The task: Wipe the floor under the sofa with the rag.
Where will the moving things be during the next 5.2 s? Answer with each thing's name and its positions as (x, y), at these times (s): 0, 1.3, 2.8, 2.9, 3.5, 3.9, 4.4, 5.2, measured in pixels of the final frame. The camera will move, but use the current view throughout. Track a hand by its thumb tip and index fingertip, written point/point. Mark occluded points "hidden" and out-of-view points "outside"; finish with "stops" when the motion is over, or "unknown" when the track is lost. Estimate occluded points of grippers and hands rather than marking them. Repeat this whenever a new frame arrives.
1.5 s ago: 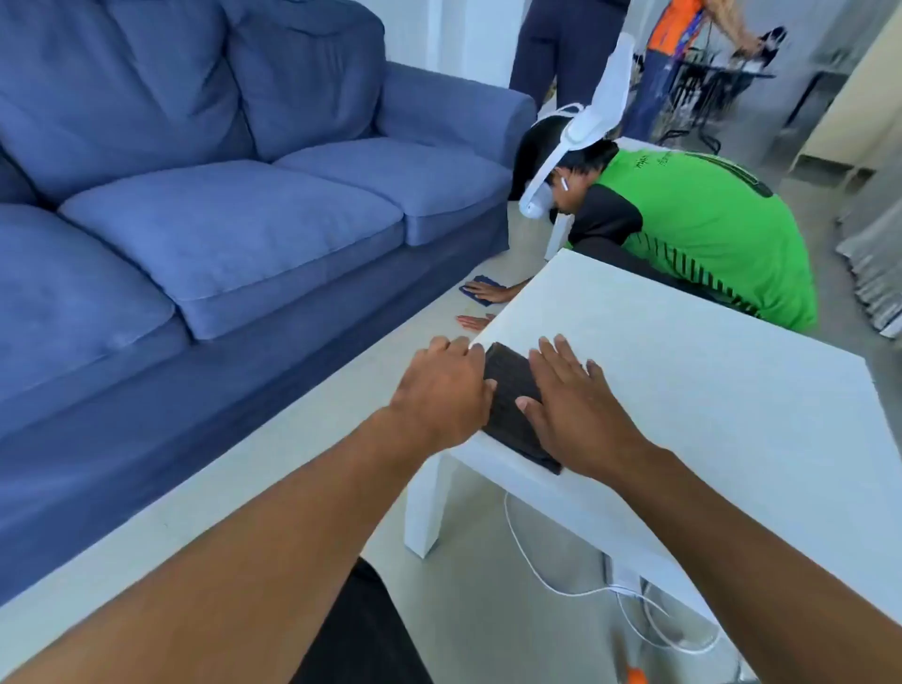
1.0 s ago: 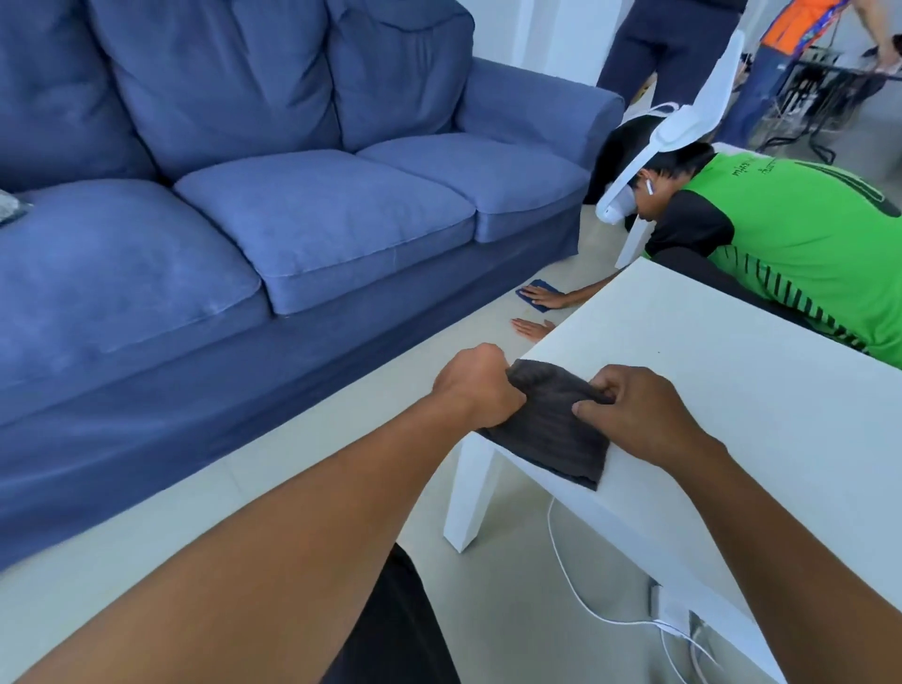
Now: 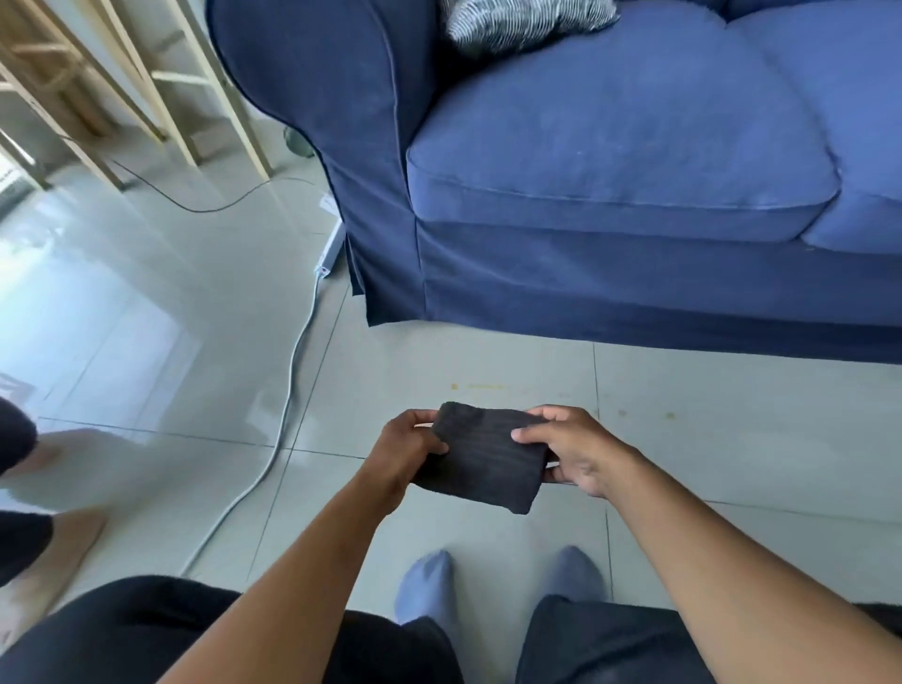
dark grey folded rag: (482, 456) (476, 423) (508, 430) (511, 420) (518, 428) (530, 363) (547, 417) (573, 392)
left hand: (440, 459)/(448, 432) (426, 415)/(418, 382) (456, 408)/(455, 373) (460, 409)/(459, 375) (461, 407)/(459, 375) (462, 406)/(459, 375) (484, 416)/(489, 376) (521, 420)/(513, 375)
right hand: (513, 444)/(510, 431) (456, 451)/(457, 421) (495, 450)/(491, 427) (500, 437)/(494, 414) (502, 453)/(498, 428) (514, 378)/(514, 357) (535, 423)/(531, 402) (554, 404)/(556, 381)

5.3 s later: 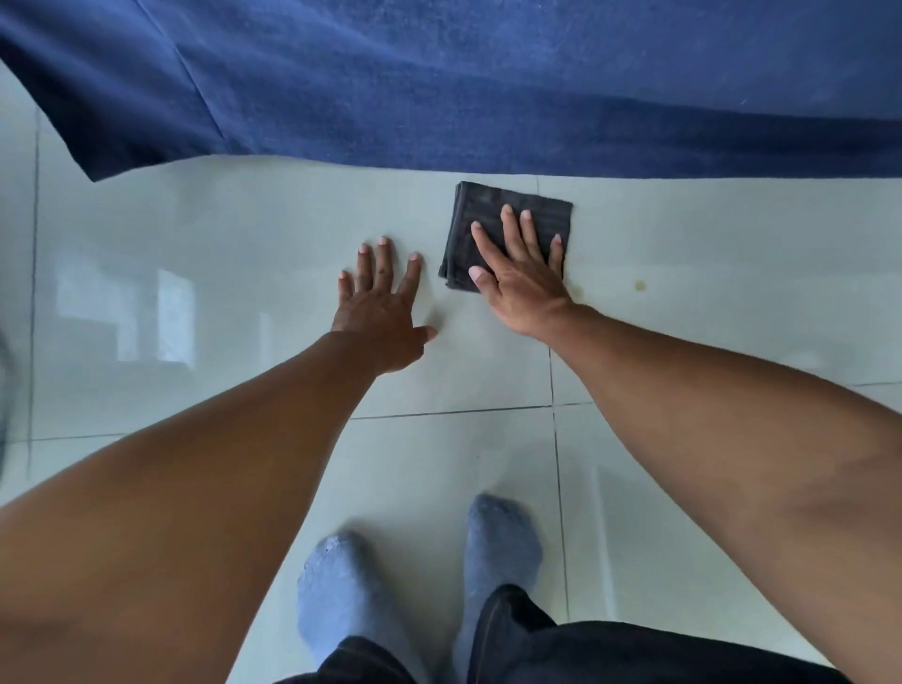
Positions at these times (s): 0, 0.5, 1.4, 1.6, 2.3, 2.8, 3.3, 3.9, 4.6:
dark grey folded rag: (507, 240) (537, 315) (608, 237) (505, 296) (458, 299) (429, 230) (477, 250) (482, 326) (399, 359)
left hand: (432, 325)/(412, 250) (431, 323)/(413, 251) (433, 326)/(414, 253) (422, 323)/(412, 249) (363, 332)/(319, 238) (325, 348)/(266, 254) (290, 340)/(227, 263) (243, 356)/(211, 266) (243, 359)/(211, 267)
right hand: (478, 266)/(481, 225) (511, 328)/(511, 287) (571, 237)/(594, 209) (475, 329)/(479, 290) (439, 336)/(440, 293) (388, 251)/(397, 211) (423, 269)/(436, 228) (461, 351)/(456, 311) (385, 413)/(368, 367)

